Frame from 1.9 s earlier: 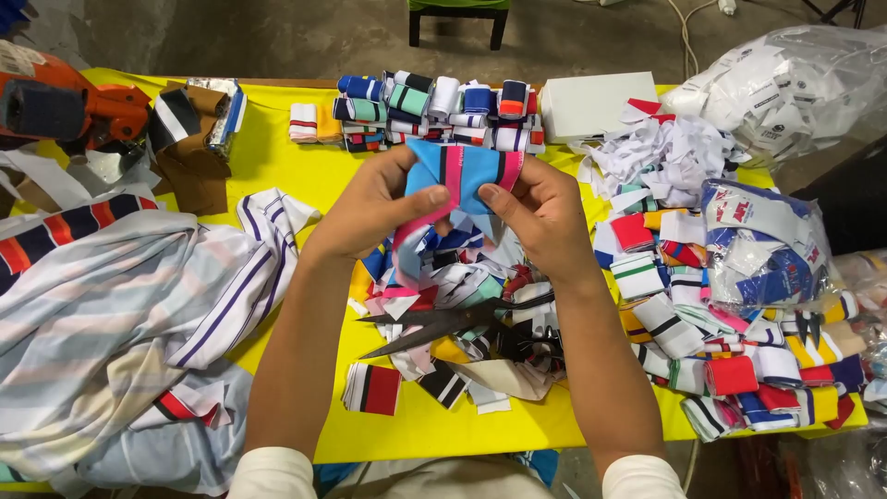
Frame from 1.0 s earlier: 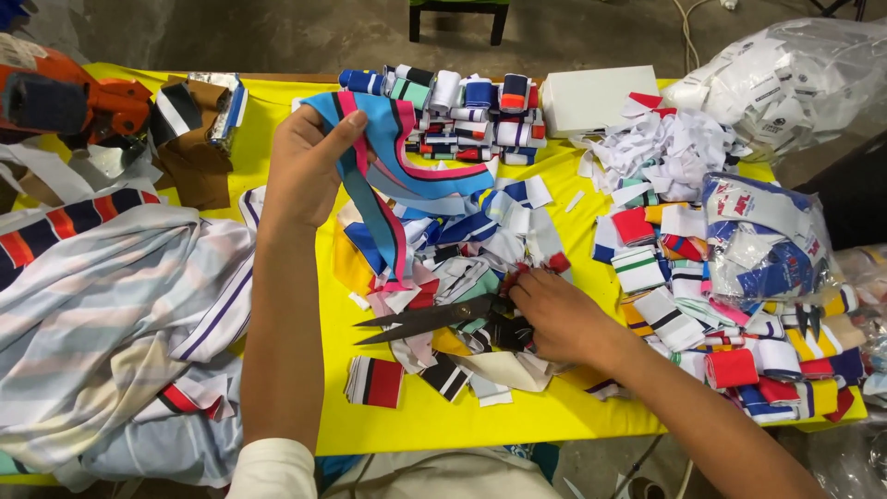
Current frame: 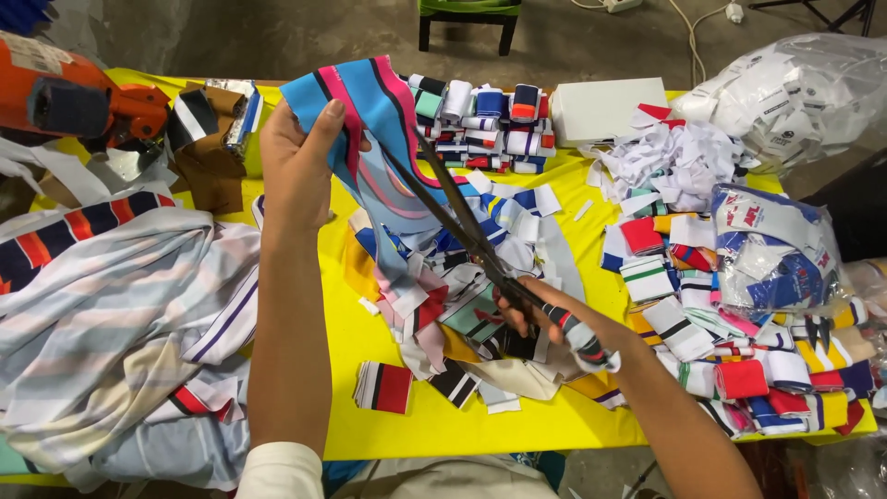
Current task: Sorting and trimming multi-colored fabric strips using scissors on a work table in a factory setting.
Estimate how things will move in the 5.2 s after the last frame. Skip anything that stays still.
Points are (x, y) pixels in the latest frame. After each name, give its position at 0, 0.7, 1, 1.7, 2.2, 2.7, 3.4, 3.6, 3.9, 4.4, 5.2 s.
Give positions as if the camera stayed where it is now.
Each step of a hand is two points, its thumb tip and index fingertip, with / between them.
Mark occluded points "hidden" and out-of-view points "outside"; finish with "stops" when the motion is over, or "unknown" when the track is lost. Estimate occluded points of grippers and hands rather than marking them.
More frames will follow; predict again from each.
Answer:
large black scissors with cloth-wrapped handles: (478, 247) (467, 249) (466, 246) (464, 230) (447, 236) (443, 232) (445, 228) (443, 227) (444, 223) (441, 231) (456, 226)
blue fabric with pink and black stripes: (367, 132) (381, 134) (389, 137) (391, 126) (374, 122) (360, 125) (378, 133) (378, 141) (376, 130) (380, 128) (403, 144)
left hand: (335, 99)/(339, 103) (374, 108)/(374, 110) (382, 113)/(373, 89) (409, 135)/(386, 93) (393, 120)/(357, 96) (386, 128)/(339, 98) (412, 129)/(378, 116) (428, 146)/(394, 123) (410, 129)/(370, 105) (436, 162)/(399, 121) (445, 169)/(407, 121)
right hand: (564, 321)/(497, 306) (520, 362)/(488, 312) (516, 367)/(481, 307) (459, 306)/(467, 292) (465, 337)/(458, 284) (467, 329)/(458, 280) (484, 320)/(459, 277) (482, 317)/(458, 273) (473, 319)/(459, 271) (475, 329)/(456, 274) (473, 320)/(463, 281)

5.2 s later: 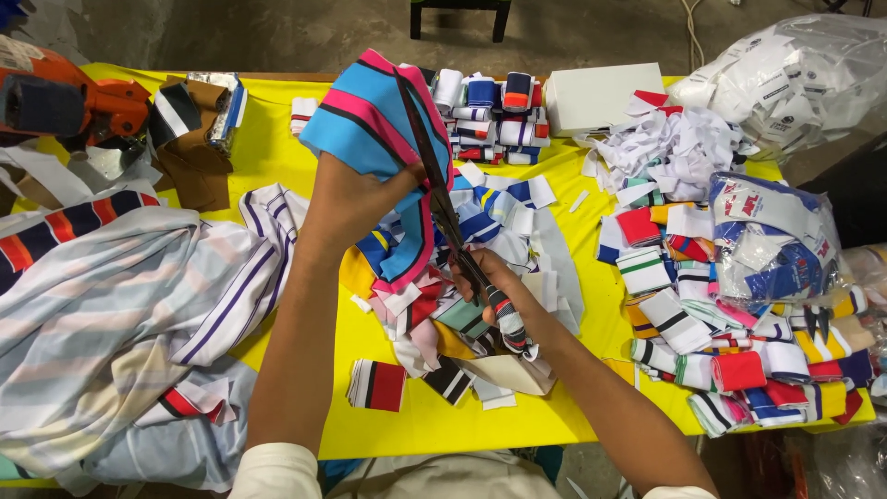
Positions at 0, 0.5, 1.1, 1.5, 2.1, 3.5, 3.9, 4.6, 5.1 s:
large black scissors with cloth-wrapped handles: (448, 222) (436, 230) (439, 233) (433, 233) (447, 221) (455, 219) (464, 219) (460, 228) (455, 228)
blue fabric with pink and black stripes: (388, 139) (357, 131) (363, 153) (374, 174) (396, 153) (398, 135) (415, 145) (407, 146) (392, 146)
left hand: (432, 164)/(392, 114) (404, 160)/(390, 125) (362, 109)/(339, 94) (367, 106)/(363, 107) (391, 120)/(369, 99) (429, 147)/(376, 82) (447, 179)/(400, 93) (408, 157)/(395, 119) (352, 101)/(355, 132)
right hand: (467, 317)/(456, 278) (487, 328)/(454, 280) (496, 331)/(456, 287) (462, 317)/(454, 302) (479, 304)/(455, 268) (497, 311)/(464, 269) (472, 299)/(455, 279) (499, 325)/(464, 278) (504, 331)/(464, 281)

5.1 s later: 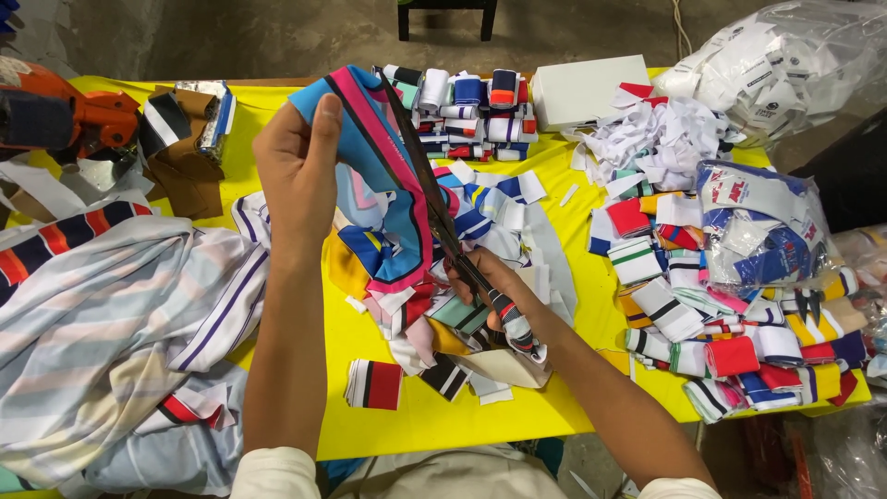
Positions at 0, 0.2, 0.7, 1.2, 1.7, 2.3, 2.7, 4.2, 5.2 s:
large black scissors with cloth-wrapped handles: (443, 226) (442, 226) (439, 234) (426, 252) (428, 246) (424, 248) (430, 248) (427, 249) (477, 306)
blue fabric with pink and black stripes: (374, 146) (377, 146) (387, 154) (368, 147) (361, 139) (363, 140) (370, 143) (359, 134) (322, 128)
left hand: (332, 103)/(338, 133) (354, 108)/(351, 120) (362, 125)/(366, 109) (327, 141)/(338, 129) (313, 134)/(334, 123) (316, 134)/(334, 122) (335, 132)/(339, 106) (318, 124)/(338, 120) (286, 89)/(278, 65)
right hand: (495, 326)/(455, 278) (453, 267)/(452, 277) (450, 320)/(450, 272) (454, 345)/(444, 295) (443, 295)/(444, 302) (445, 338)/(441, 310) (443, 326)/(443, 305) (437, 311)/(441, 310) (531, 360)/(525, 295)

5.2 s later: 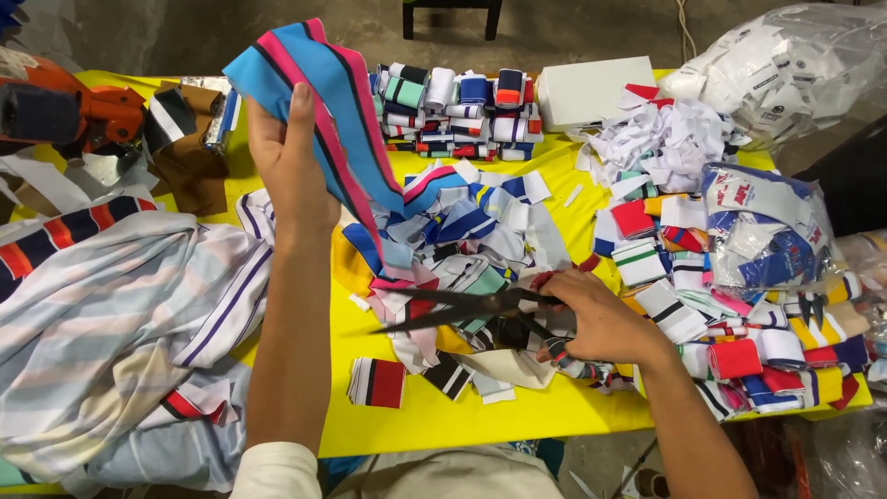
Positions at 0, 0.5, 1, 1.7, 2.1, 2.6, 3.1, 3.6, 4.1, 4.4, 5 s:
large black scissors with cloth-wrapped handles: (482, 305) (465, 301) stops
blue fabric with pink and black stripes: (333, 125) (435, 160) (474, 173) (459, 173) (417, 158) (400, 135) (454, 177) (459, 190) (439, 187) (474, 189) (549, 184)
left hand: (298, 86)/(290, 62) (454, 183)/(442, 115) (479, 199)/(464, 134) (455, 183)/(462, 129) (406, 144)/(379, 89) (375, 123)/(362, 93) (478, 202)/(453, 137) (441, 168)/(452, 167) (412, 134)/(418, 131) (491, 211)/(483, 172) (480, 263)/(473, 280)
right hand: (536, 360)/(530, 295) (473, 236)/(478, 165) (467, 201)/(463, 146) (441, 248)/(423, 207) (470, 232)/(476, 250) (560, 196)/(554, 191) (478, 186)/(468, 180) (469, 183)/(480, 157) (470, 229)/(463, 182) (506, 143)/(489, 123) (663, 101)/(653, 103)

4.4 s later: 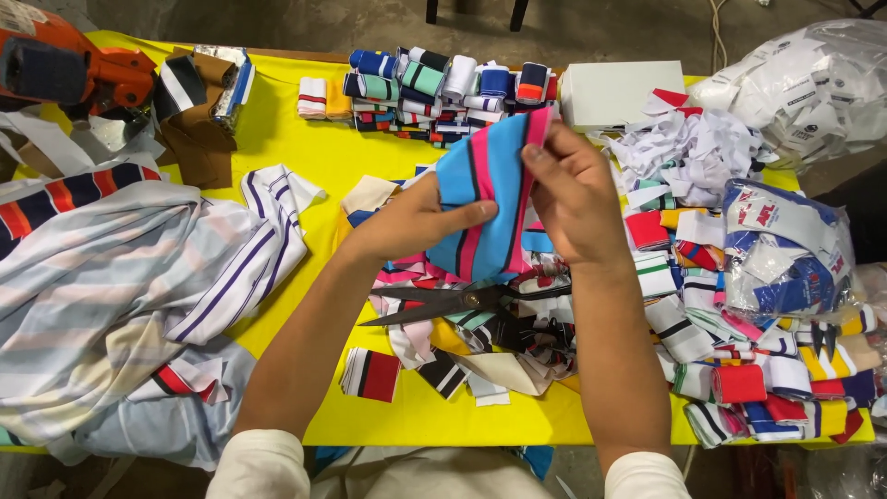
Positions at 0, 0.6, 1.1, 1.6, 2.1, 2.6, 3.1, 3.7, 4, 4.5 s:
large black scissors with cloth-wrapped handles: (468, 299) (468, 299) (468, 299) (468, 299) (468, 299) (468, 299) (469, 299) (473, 285) (478, 287) (515, 248)
blue fabric with pink and black stripes: (488, 187) (567, 187) (449, 238) (445, 174) (328, 87) (416, 164) (410, 180) (403, 178) stops
left hand: (504, 212)/(499, 169) (487, 265)/(478, 281) (391, 226)/(393, 245) (419, 141)/(434, 103) (258, 65)/(266, 87) (407, 129)/(415, 147) (397, 164)/(409, 155) (392, 161)/(407, 151) stops
right hand: (527, 142)/(511, 119) (696, 110)/(685, 111) (647, 116)/(672, 107) (452, 235)/(433, 201) (549, 175)/(532, 152) (569, 211)/(592, 159) (532, 310)/(523, 286) (556, 283)/(531, 290) (534, 316)/(536, 296) (581, 319)/(547, 279)

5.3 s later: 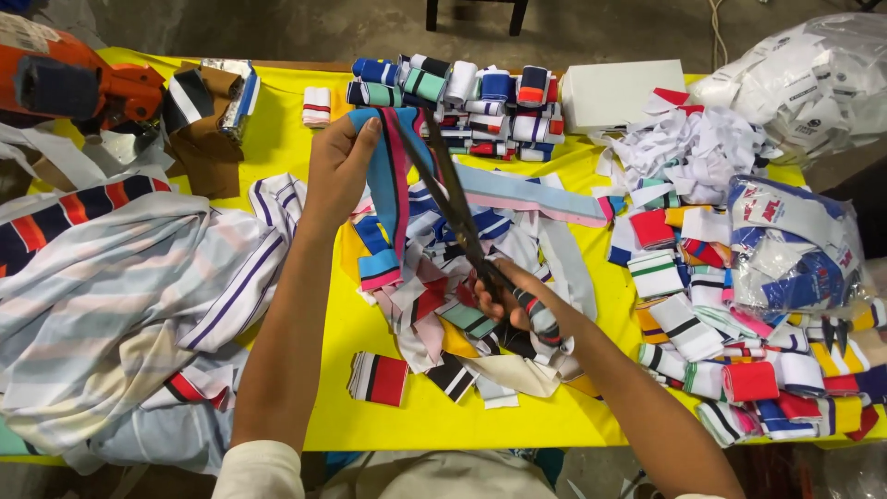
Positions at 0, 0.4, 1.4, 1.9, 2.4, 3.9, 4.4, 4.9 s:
blue fabric with pink and black stripes: (392, 159) (387, 146) (397, 139) (420, 142) (415, 149) (404, 160) stops
left hand: (373, 118)/(385, 135) (352, 104)/(364, 132) (387, 118)/(372, 96) (435, 169)/(411, 110) (408, 141)/(395, 107) (390, 125)/(389, 124) (391, 132)/(382, 115) (366, 119)/(375, 129)
right hand: (509, 318)/(482, 282) (488, 270)/(476, 297) (487, 272)/(471, 303) (487, 321)/(483, 295) (480, 351)/(478, 295) (484, 368)/(476, 312) (482, 360)/(475, 307) (479, 346)/(473, 299)

